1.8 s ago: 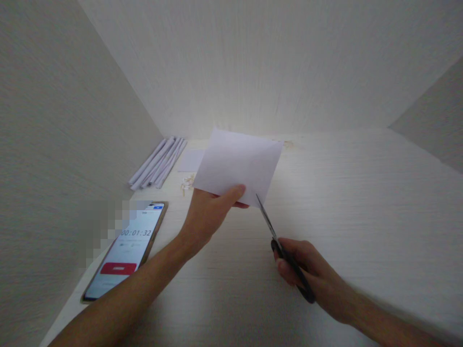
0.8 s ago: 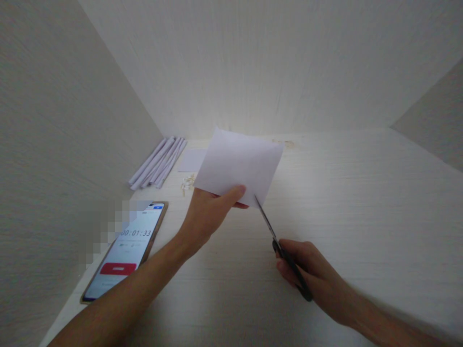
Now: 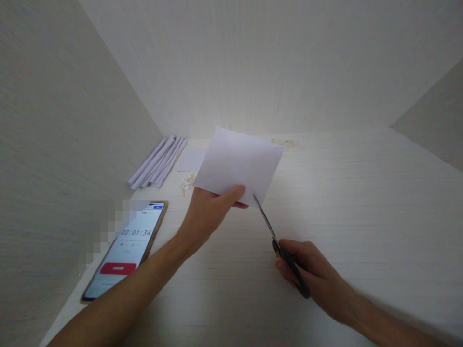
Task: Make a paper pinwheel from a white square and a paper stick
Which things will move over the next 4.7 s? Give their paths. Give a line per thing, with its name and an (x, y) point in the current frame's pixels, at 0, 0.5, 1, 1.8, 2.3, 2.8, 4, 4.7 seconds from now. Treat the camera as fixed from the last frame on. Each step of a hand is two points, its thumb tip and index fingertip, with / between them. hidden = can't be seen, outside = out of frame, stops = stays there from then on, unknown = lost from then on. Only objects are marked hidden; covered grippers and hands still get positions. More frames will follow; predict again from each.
white paper square with diagonal slits: (239, 166) (240, 166) (242, 170) (251, 178) (251, 178) (251, 178) (256, 186) (257, 186)
left hand: (247, 184)/(243, 172) (247, 183)/(244, 172) (249, 188)/(248, 192) (257, 197)/(255, 205) (256, 195)/(254, 197) (256, 195)/(255, 196) (262, 204)/(259, 214) (262, 204)/(260, 210)

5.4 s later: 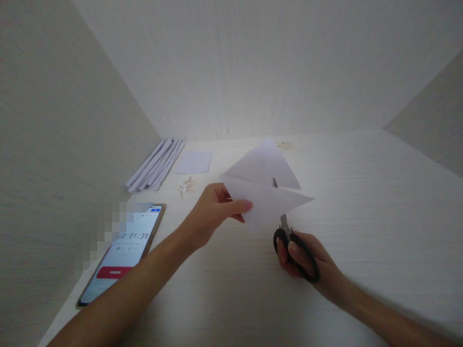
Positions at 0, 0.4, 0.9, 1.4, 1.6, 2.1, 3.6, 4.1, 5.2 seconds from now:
white paper square with diagonal slits: (265, 184) (236, 167) (230, 162) (235, 167) (236, 167) (237, 167) (237, 167) (239, 169) (248, 179)
black-handled scissors: (287, 232) (286, 227) (277, 240) stops
left hand: (255, 203)/(256, 199) (246, 186)/(246, 179) (238, 183)/(235, 168) (244, 183)/(245, 181) (245, 184)/(246, 180) (246, 185)/(246, 179) (247, 185)/(245, 178) (249, 187)/(247, 182) (257, 199)/(256, 202)
right hand: (286, 244)/(287, 262) (282, 234)/(283, 260) (270, 253)/(283, 271) stops

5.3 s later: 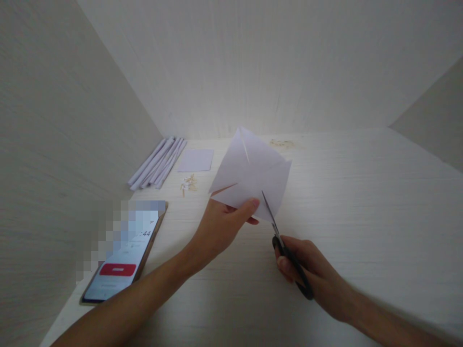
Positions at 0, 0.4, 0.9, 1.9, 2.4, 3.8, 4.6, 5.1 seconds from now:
white paper square with diagonal slits: (252, 178) (252, 177) (251, 177) (261, 182) (260, 182) (208, 163) (275, 215) (276, 222)
black-handled scissors: (280, 241) (280, 240) (279, 239) (282, 239) (281, 238) (281, 226) (332, 203) (329, 203)
left hand: (261, 198)/(260, 201) (261, 198)/(260, 201) (259, 199)/(258, 202) (266, 208)/(265, 213) (267, 208)/(267, 213) (221, 173)/(220, 169) (287, 259)/(266, 306) unknown
right hand: (274, 256)/(288, 272) (275, 256)/(289, 271) (270, 252)/(286, 271) (274, 253)/(288, 271) (273, 251)/(287, 269) (273, 240)/(273, 250) (301, 209)/(312, 216) (299, 213)/(308, 218)

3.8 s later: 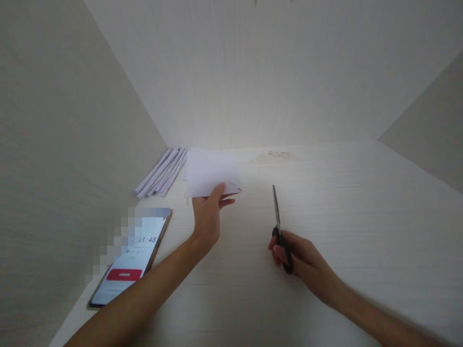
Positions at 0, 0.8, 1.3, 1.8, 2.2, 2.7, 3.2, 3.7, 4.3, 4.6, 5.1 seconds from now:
white paper square with diagonal slits: (213, 173) (274, 221) (275, 228) (275, 224) (282, 205) (276, 209) (275, 218) (269, 216) (265, 217) (253, 207) (254, 207)
black-handled scissors: (279, 231) (324, 210) (321, 210) (323, 212) (334, 211) (331, 207) (325, 208) (312, 212) (309, 212) (316, 207) (313, 213)
left hand: (224, 183)/(223, 179) (284, 259)/(266, 302) unknown
right hand: (272, 245)/(272, 254) (296, 215)/(307, 222) (295, 219)/(304, 224) (294, 220)/(303, 224) (299, 216)/(309, 221) (299, 212)/(309, 215) (294, 214)/(303, 215) (283, 223)/(295, 224) (281, 224)/(293, 226) (286, 219)/(297, 218) (284, 230)/(296, 224)

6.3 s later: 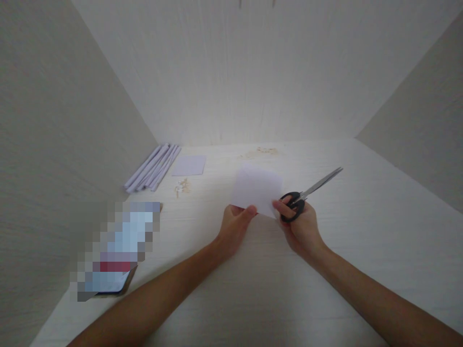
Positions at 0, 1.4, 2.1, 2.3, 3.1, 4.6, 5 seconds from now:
white paper square with diagonal slits: (257, 192) (242, 194) (244, 194) (245, 194) (245, 196) (223, 163) (227, 168)
black-handled scissors: (302, 197) (286, 205) (287, 205) (287, 204) (285, 205) (269, 219) (264, 230)
left hand: (255, 203)/(262, 202) (252, 202)/(243, 195) (255, 204)/(247, 195) (255, 204)/(246, 196) (256, 205)/(248, 196) (243, 175)/(241, 174) (247, 177)/(245, 177)
right hand: (274, 200)/(283, 205) (258, 223)/(269, 216) (257, 219)/(270, 214) (258, 218)/(270, 213) (258, 216)/(270, 214) (258, 231)/(261, 241) (252, 244)/(274, 255)

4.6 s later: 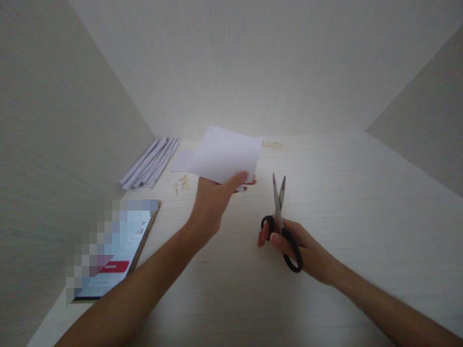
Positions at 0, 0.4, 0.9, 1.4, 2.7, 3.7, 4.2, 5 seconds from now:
white paper square with diagonal slits: (227, 157) (233, 163) (230, 161) (231, 163) (228, 165) (268, 188) (272, 197) (263, 199)
black-handled scissors: (279, 221) (273, 232) (273, 232) (272, 231) (271, 232) (319, 190) (327, 188) (338, 191)
left hand: (250, 171)/(248, 170) (256, 174)/(252, 173) (254, 174)/(249, 176) (254, 176)/(252, 180) (253, 177)/(250, 175) (260, 194)/(258, 192) (265, 205)/(265, 207) (271, 213)/(266, 201)
right hand: (268, 235)/(270, 244) (260, 248)/(284, 260) (259, 246)/(282, 260) (259, 247)/(282, 261) (258, 247)/(281, 260) (290, 196)/(294, 194) (296, 192)/(297, 190) (303, 187)/(302, 186)

